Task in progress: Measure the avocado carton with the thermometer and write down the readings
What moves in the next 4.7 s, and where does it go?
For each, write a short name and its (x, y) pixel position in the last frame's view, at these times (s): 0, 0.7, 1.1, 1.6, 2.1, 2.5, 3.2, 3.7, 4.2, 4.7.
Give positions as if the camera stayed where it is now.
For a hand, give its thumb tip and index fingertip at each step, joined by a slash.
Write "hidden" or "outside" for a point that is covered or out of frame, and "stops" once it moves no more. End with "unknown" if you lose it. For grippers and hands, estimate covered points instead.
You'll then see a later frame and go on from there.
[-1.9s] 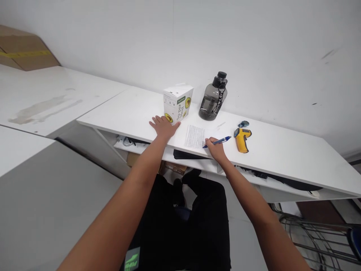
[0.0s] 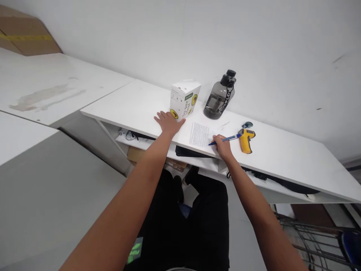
blue pen: (223, 140) (216, 138) (216, 138) (214, 134) (214, 135) (214, 138) (215, 138) (215, 140) stops
right hand: (213, 136)/(213, 143) (205, 134)/(206, 141) (205, 134)/(205, 141) (202, 130)/(203, 137) (203, 130)/(203, 137) (203, 133)/(203, 140) (205, 133)/(203, 140) (203, 135)/(203, 143) stops

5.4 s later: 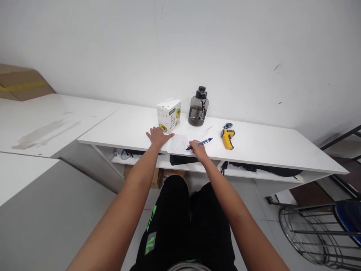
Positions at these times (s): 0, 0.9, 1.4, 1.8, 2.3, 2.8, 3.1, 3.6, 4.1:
blue pen: (200, 144) (200, 145) (200, 140) (198, 136) (198, 136) (198, 137) (198, 137) (199, 136) (185, 147)
right hand: (190, 141)/(190, 148) (190, 141)/(190, 148) (190, 138)/(191, 144) (188, 134)/(189, 139) (188, 133)/(190, 139) (189, 135)/(189, 140) (189, 135)/(189, 140) (189, 134)/(189, 140) (185, 140)/(183, 136)

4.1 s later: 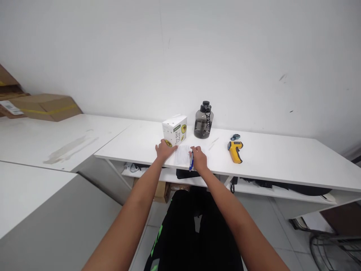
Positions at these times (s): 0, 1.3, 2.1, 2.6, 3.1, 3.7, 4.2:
white avocado carton: (175, 130) (166, 132) (193, 184) (196, 194) (195, 193) (157, 134) (162, 134)
yellow infrared thermometer: (235, 150) (247, 161) (236, 215) (235, 221) (235, 227) (292, 210) (283, 207)
blue pen: (192, 160) (190, 150) stops
left hand: (177, 146)/(168, 142) (159, 139)/(159, 140) (170, 204)/(168, 182) (172, 222)/(169, 189) (170, 218)/(166, 189) (161, 149)/(147, 146) (166, 152)/(153, 146)
right hand: (192, 153)/(190, 149) (247, 166)/(241, 161) (250, 249)/(233, 232) unknown

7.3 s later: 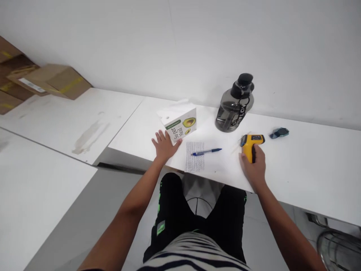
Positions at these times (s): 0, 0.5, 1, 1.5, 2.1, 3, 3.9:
blue pen: (206, 151) (206, 151) (203, 153) (233, 177) (223, 157) stops
sheet of paper with writing: (205, 157) (205, 157) (205, 157) (207, 174) (203, 175) stops
left hand: (180, 139)/(164, 131) (180, 138)/(164, 130) (177, 136)/(163, 128) (197, 162)/(197, 154) stops
right hand: (242, 154)/(254, 144) (227, 152)/(228, 143) (214, 155)/(213, 150) (218, 159)/(219, 158) (212, 148)/(215, 156) stops

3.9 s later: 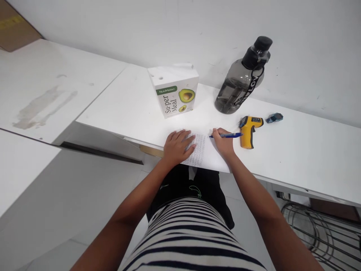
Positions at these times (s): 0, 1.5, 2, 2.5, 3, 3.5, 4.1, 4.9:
blue pen: (227, 135) (221, 138) (201, 130) (202, 128) (205, 127) (206, 127) (205, 128) (203, 127)
right hand: (214, 129)/(216, 138) (208, 125)/(204, 130) (211, 129)/(209, 121) (211, 129)/(210, 122) (212, 129)/(211, 121) (214, 129)/(212, 121) (213, 129)/(211, 125) (213, 128)/(211, 126)

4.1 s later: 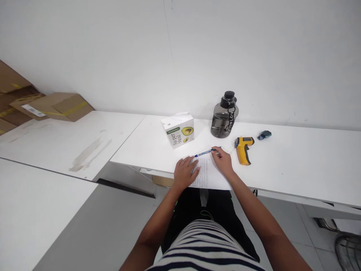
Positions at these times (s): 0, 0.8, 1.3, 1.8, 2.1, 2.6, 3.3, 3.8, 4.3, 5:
white avocado carton: (179, 130) (179, 130) (179, 130) (179, 130) (179, 130) (179, 130) (177, 128) (173, 138) (200, 170) (204, 167)
yellow infrared thermometer: (243, 148) (243, 148) (243, 148) (243, 148) (243, 148) (243, 148) (243, 144) (258, 153) (227, 188) (229, 192)
left hand: (197, 167)/(198, 161) (196, 169)/(198, 162) (196, 167)/(197, 162) (193, 166)/(195, 166) (193, 166)/(195, 169) (194, 164)/(195, 160) (179, 143)/(158, 136) (173, 143)/(165, 143) (194, 177)/(184, 167) (197, 183)/(184, 166)
right hand: (213, 151)/(211, 149) (212, 151)/(211, 149) (212, 148)/(213, 148) (213, 149)/(213, 149) (212, 150)/(212, 150) (211, 151)/(210, 148) (237, 146)/(247, 142) (253, 151)/(249, 152) (225, 203)/(222, 195) (229, 209)/(228, 202)

